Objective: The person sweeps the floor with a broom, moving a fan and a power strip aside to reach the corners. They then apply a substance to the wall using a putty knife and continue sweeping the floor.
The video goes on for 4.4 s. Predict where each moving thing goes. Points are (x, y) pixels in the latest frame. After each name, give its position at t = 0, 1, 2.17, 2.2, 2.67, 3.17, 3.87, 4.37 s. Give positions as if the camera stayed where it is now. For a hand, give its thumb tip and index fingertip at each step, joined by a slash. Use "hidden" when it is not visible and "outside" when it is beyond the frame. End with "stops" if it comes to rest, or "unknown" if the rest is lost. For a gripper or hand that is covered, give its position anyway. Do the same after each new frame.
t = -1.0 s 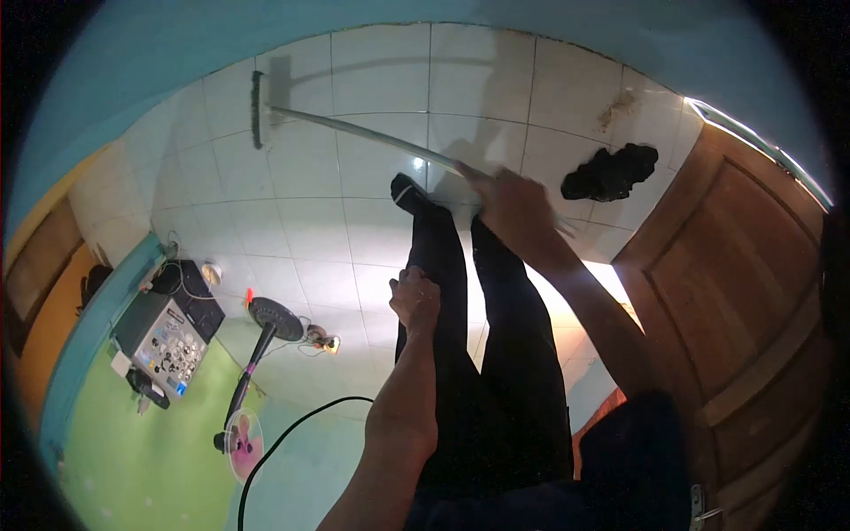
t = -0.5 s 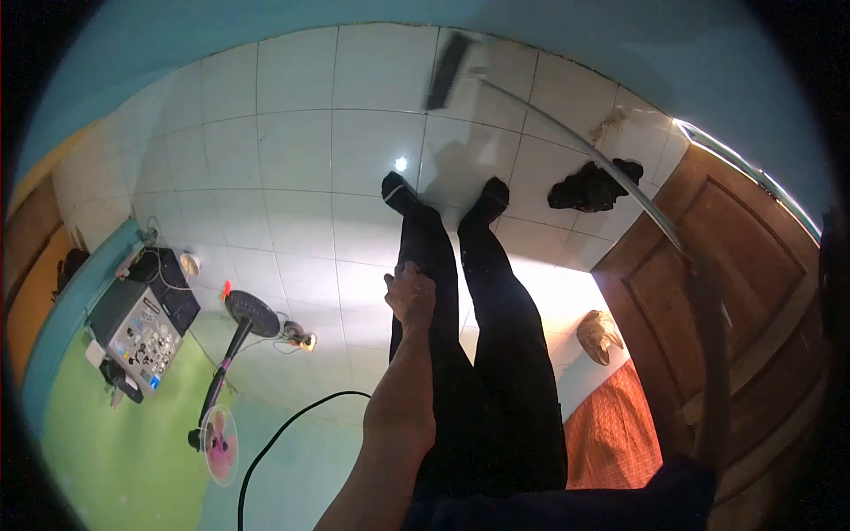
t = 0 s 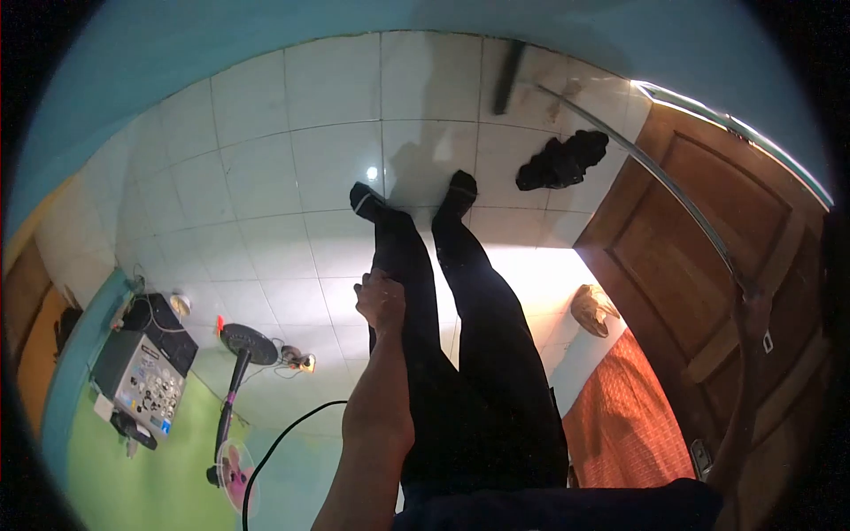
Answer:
long-handled broom: (640, 155) (686, 168) (644, 205) (638, 207) (673, 188) (580, 278) (489, 281) (445, 240)
left hand: (385, 283)/(386, 279) (395, 276)/(394, 273) (408, 269)/(405, 265) (408, 269)/(406, 265) (408, 268)/(406, 264) (420, 261)/(418, 257) (396, 278)/(394, 278) (362, 320)/(365, 318)
right hand: (739, 281)/(736, 267) (762, 280)/(760, 262) (736, 300)/(733, 287) (731, 298)/(729, 284) (741, 294)/(742, 278) (605, 424)/(606, 416) (588, 398)/(594, 382) (604, 362)/(605, 342)

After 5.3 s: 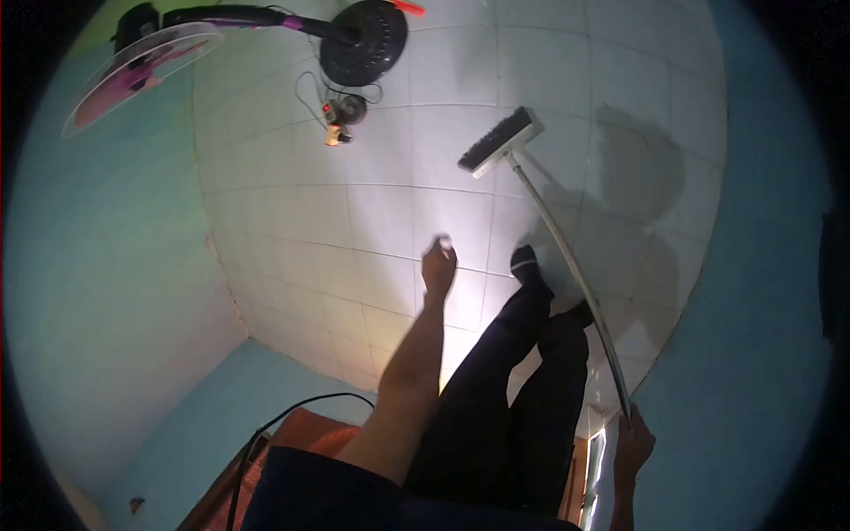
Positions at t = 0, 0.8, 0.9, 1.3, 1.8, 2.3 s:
long-handled broom: (574, 268) (585, 49) (585, 57) (575, 42) (559, 23) (574, 32)
black and pink pedestal fan: (239, 17) (239, 17) (220, 15) (211, 21) (211, 30) (203, 11)
left hand: (449, 245)/(447, 237) outside/(236, 30) outside/(227, 18) outside/(204, 24) (216, 3)/(204, 23) outside/(192, 2)
right hand: (624, 419)/(635, 406) (709, 108)/(707, 103) (716, 120)/(717, 121) (693, 94)/(692, 95) (679, 53)/(675, 48) (681, 62)/(675, 59)

